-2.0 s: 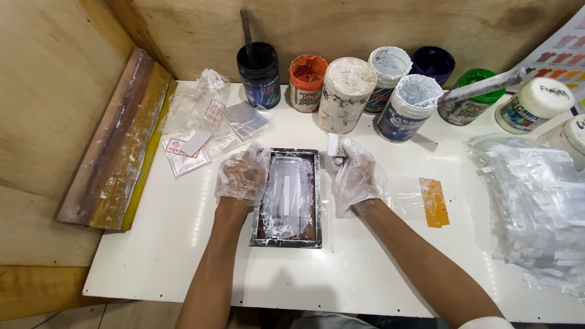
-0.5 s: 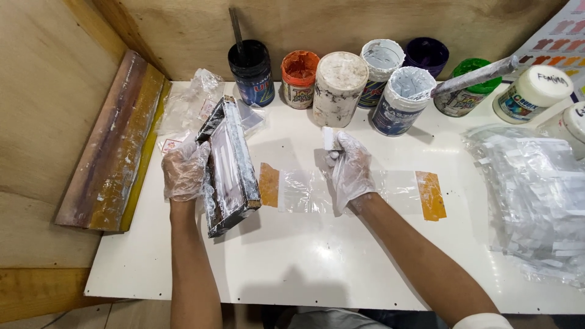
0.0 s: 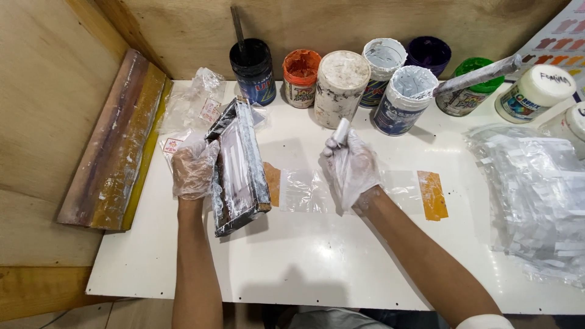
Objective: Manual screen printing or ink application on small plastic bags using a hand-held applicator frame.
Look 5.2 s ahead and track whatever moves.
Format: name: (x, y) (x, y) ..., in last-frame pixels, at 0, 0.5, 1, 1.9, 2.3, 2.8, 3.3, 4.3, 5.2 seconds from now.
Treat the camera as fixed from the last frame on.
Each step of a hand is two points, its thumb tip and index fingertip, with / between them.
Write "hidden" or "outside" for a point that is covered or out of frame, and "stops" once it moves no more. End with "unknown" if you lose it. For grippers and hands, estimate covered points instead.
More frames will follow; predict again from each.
small black screen-printing frame: (238, 168) (252, 170) (253, 171) (289, 179) (314, 189) (268, 175) (313, 194) stops
small ink-covered squeegee: (342, 132) (369, 131) (404, 135) (384, 133) (344, 142) (364, 142) (348, 150) (322, 162) (312, 170)
left hand: (215, 148)/(207, 146) (231, 148)/(223, 146) (228, 149)/(220, 147) (252, 142)/(243, 141) (278, 149)/(270, 148) (246, 159)/(239, 159) (285, 170)/(276, 170) (296, 159)/(284, 166) (292, 167)/(280, 163)
right hand: (349, 125)/(341, 130) (368, 127)/(364, 129) (404, 127)/(395, 133) (389, 127)/(387, 127) (350, 130)/(347, 133) (376, 137)/(378, 135) (357, 139)/(355, 145) (317, 159)/(319, 166) (315, 179)/(325, 182)

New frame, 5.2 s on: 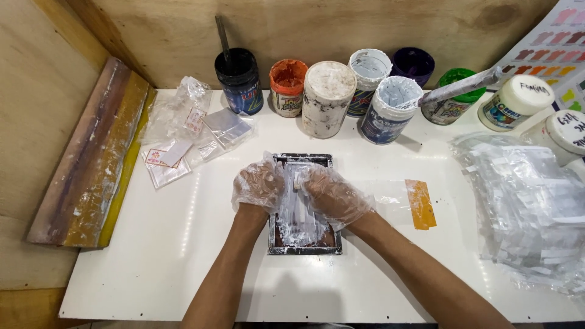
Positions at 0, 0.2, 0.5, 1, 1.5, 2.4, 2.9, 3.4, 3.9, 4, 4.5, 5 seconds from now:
small black screen-printing frame: (303, 204) (304, 207) (302, 204) (304, 205) (302, 204) (282, 183) (238, 162) (244, 163) stops
small ink-covered squeegee: (302, 181) (302, 191) (303, 215) (314, 193) (356, 151) (359, 152) (351, 155) (390, 149) (393, 147) (387, 152) (335, 162) (298, 196)
left hand: (281, 177)/(269, 173) (281, 183)/(271, 175) (281, 174)/(270, 178) (279, 175)/(270, 181) (285, 171)/(270, 177) (256, 151)/(249, 157) (216, 149)/(211, 152) (220, 150)/(214, 153) (221, 148)/(216, 150) (222, 151)/(217, 152) (226, 148)/(220, 151) (221, 148)/(214, 152)
right hand: (305, 190)/(315, 193) (301, 194)/(310, 209) (295, 227)/(306, 232) (312, 192)/(306, 195) (362, 150)/(362, 155) (365, 149)/(362, 153) (358, 150)/(359, 157) (388, 142)/(388, 145) (396, 142)/(393, 145) (388, 143)/(385, 148) (343, 153)/(332, 162) (303, 184)/(301, 198)

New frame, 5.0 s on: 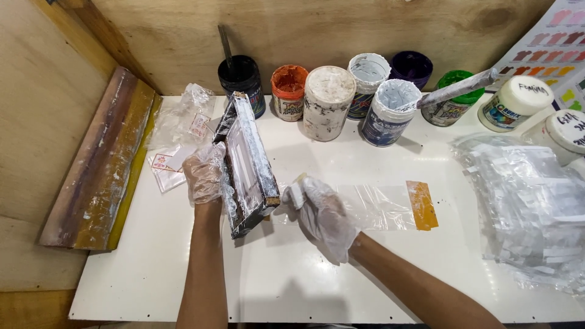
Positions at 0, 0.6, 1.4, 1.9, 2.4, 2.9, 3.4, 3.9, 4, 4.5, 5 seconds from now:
small black screen-printing frame: (247, 165) (244, 164) (322, 201) (341, 212) (343, 210) (342, 209) (342, 209) (339, 208) (337, 207) (341, 211) (342, 208)
small ink-covered squeegee: (297, 193) (317, 182) (406, 155) (379, 150) (377, 147) (364, 153) (336, 183) (335, 198) (336, 208) (351, 212) (384, 157)
left hand: (222, 148)/(216, 153) (224, 146)/(217, 150) (285, 167)/(273, 164) (306, 176)/(297, 172) (308, 177)/(302, 173) (309, 179)/(304, 177) (310, 181)/(307, 182) (312, 179)/(306, 181) (311, 177)/(306, 177) (312, 178)/(307, 184) (319, 173)/(307, 182)
right hand: (302, 182)/(299, 194) (323, 167)/(320, 193) (416, 146)/(403, 163) (384, 143)/(377, 156) (385, 139)/(376, 150) (366, 142)/(360, 150) (345, 182)/(346, 200) (341, 205)/(340, 212) (339, 216)/(338, 224) (348, 211)/(350, 214) (388, 158)/(388, 161)

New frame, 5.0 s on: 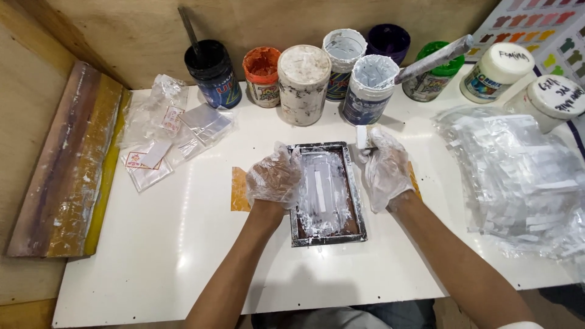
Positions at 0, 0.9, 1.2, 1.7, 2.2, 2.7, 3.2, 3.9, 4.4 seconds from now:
small black screen-printing frame: (324, 193) (323, 190) (305, 182) (245, 157) (250, 159) (261, 166) (349, 190) (346, 180) (349, 184)
small ink-covered squeegee: (364, 137) (360, 137) (363, 136) (380, 131) (393, 131) (443, 124) (420, 119) (427, 118) (418, 120)
left hand: (298, 159)/(287, 170) (294, 178)/(284, 178) (276, 170)/(267, 170) (227, 155)/(219, 155) (219, 151)/(210, 154) (220, 150)/(214, 154) (292, 154)/(285, 156) (300, 159)/(294, 159) (309, 170)/(304, 170)
right hand: (367, 138)/(368, 142) (367, 133)/(367, 132) (366, 134)/(369, 135) (384, 127)/(384, 132) (415, 127)/(411, 129) (447, 120)/(441, 125) (430, 118)/(425, 118) (436, 113)/(433, 117) (428, 115)/(428, 120)

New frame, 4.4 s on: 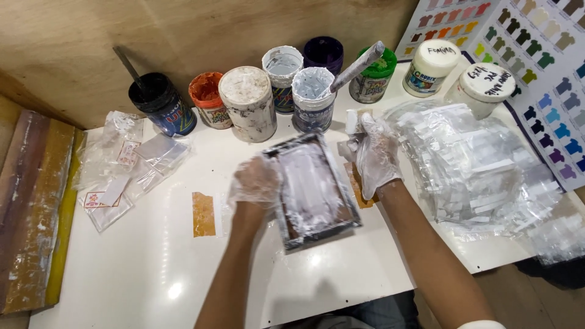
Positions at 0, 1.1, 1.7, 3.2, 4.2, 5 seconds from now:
small black screen-printing frame: (311, 190) (327, 199) (326, 197) stops
small ink-covered squeegee: (356, 122) (328, 152) (329, 174) (325, 217) (315, 171) (334, 155)
left hand: (271, 182)/(266, 182) (291, 190)/(289, 188) (275, 182)/(281, 173) (278, 177)/(283, 169) (290, 181)/(288, 183) (298, 194)/(292, 188)
right hand: (363, 115)/(364, 120) (313, 150)/(316, 146) (333, 174)/(338, 173) (329, 216)/(325, 214) (320, 164)/(318, 173) (323, 150)/(337, 158)

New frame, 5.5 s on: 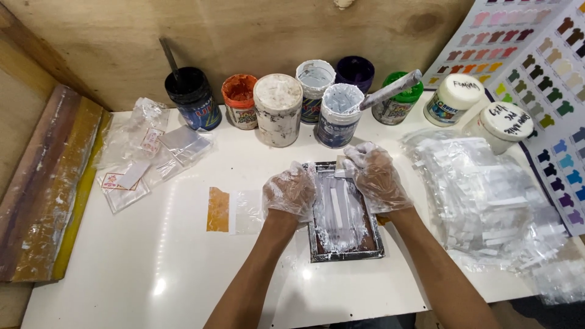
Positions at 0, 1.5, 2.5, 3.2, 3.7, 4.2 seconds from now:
left hand: (314, 175)/(301, 184) (338, 203)/(340, 192) (350, 192)/(354, 184) (326, 202)/(330, 193) (307, 179)/(288, 159) (289, 191)/(279, 169)
right hand: (346, 162)/(351, 153) (375, 102)/(341, 82) (367, 105)/(358, 127) (389, 87)/(353, 80) (374, 113)/(364, 136) (365, 166)/(369, 164)

